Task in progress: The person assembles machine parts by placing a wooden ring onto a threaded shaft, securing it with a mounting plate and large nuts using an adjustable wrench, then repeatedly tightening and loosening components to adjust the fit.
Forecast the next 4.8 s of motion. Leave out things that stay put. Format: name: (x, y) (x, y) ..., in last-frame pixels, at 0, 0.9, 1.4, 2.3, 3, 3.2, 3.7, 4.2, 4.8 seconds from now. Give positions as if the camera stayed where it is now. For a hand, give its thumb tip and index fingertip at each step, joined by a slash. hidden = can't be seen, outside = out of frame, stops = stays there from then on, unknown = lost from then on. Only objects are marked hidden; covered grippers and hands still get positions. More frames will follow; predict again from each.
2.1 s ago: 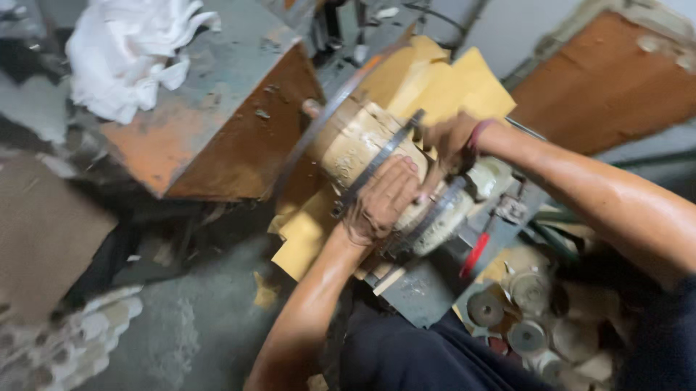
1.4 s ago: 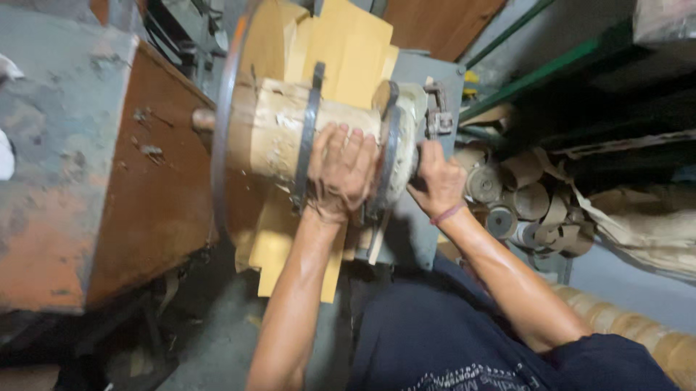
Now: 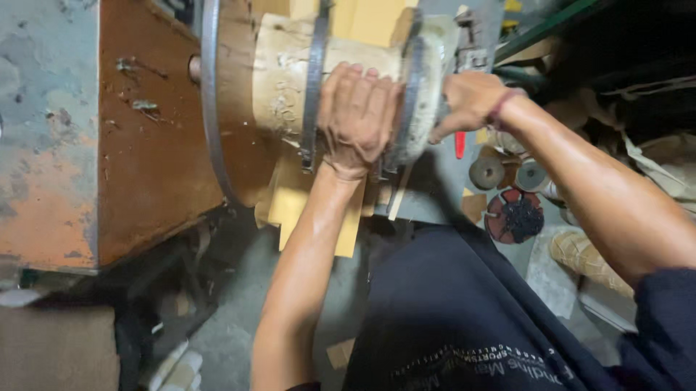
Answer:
pipe wrench with red handle: (468, 74) (468, 74) (468, 74) (468, 74) (468, 74) (468, 74) (468, 74) (508, 73) (430, 143)
large steel hex nut: (444, 106) (454, 103) (456, 102) (481, 79) (445, 97) (453, 99) (471, 105) stops
left hand: (395, 87)/(389, 77) (393, 77)/(391, 64) (365, 100)/(380, 67) (387, 86)/(383, 63) (391, 60)/(383, 59) (394, 78)/(388, 73) (387, 73)/(387, 51) (389, 29)/outside (390, 32)/(394, 18)
right hand: (429, 135)/(445, 102) (433, 126)/(446, 87) (432, 126)/(443, 95) (432, 135)/(443, 88) (436, 129)/(450, 81) (435, 136)/(452, 91) (457, 109)/(483, 98) (470, 104)/(482, 118) (407, 151)/(407, 170)

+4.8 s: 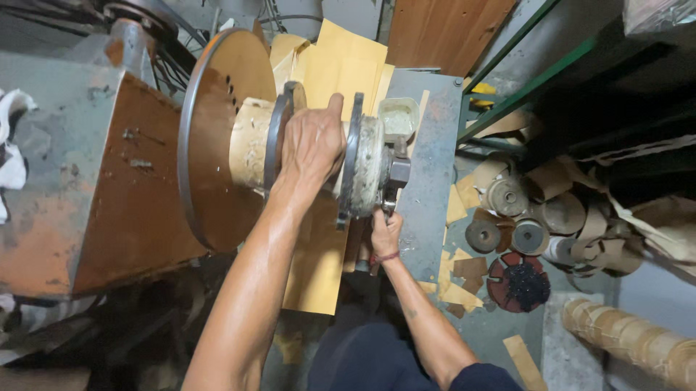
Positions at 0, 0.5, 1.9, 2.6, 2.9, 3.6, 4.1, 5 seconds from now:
pipe wrench with red handle: (389, 201) (389, 249) (379, 231) (374, 230) (374, 232) (373, 234) (380, 239) (385, 226)
large steel hex nut: (397, 169) (390, 177) (392, 170) (384, 164) (381, 166) (379, 162) (387, 168) (381, 169)
left hand: (332, 114)/(335, 105) (330, 102)/(331, 94) (339, 105)/(328, 116) (324, 156)/(316, 135) (318, 152)/(311, 133) (299, 181)/(290, 150) (332, 95)/(329, 69) (326, 94)/(319, 99)
right hand: (375, 210)/(376, 227) (366, 240)/(370, 241) (357, 233)/(379, 239) (355, 230)/(378, 245) (352, 227)/(376, 240) (349, 229)/(372, 242) (353, 231)/(376, 242) (361, 226)/(379, 236)

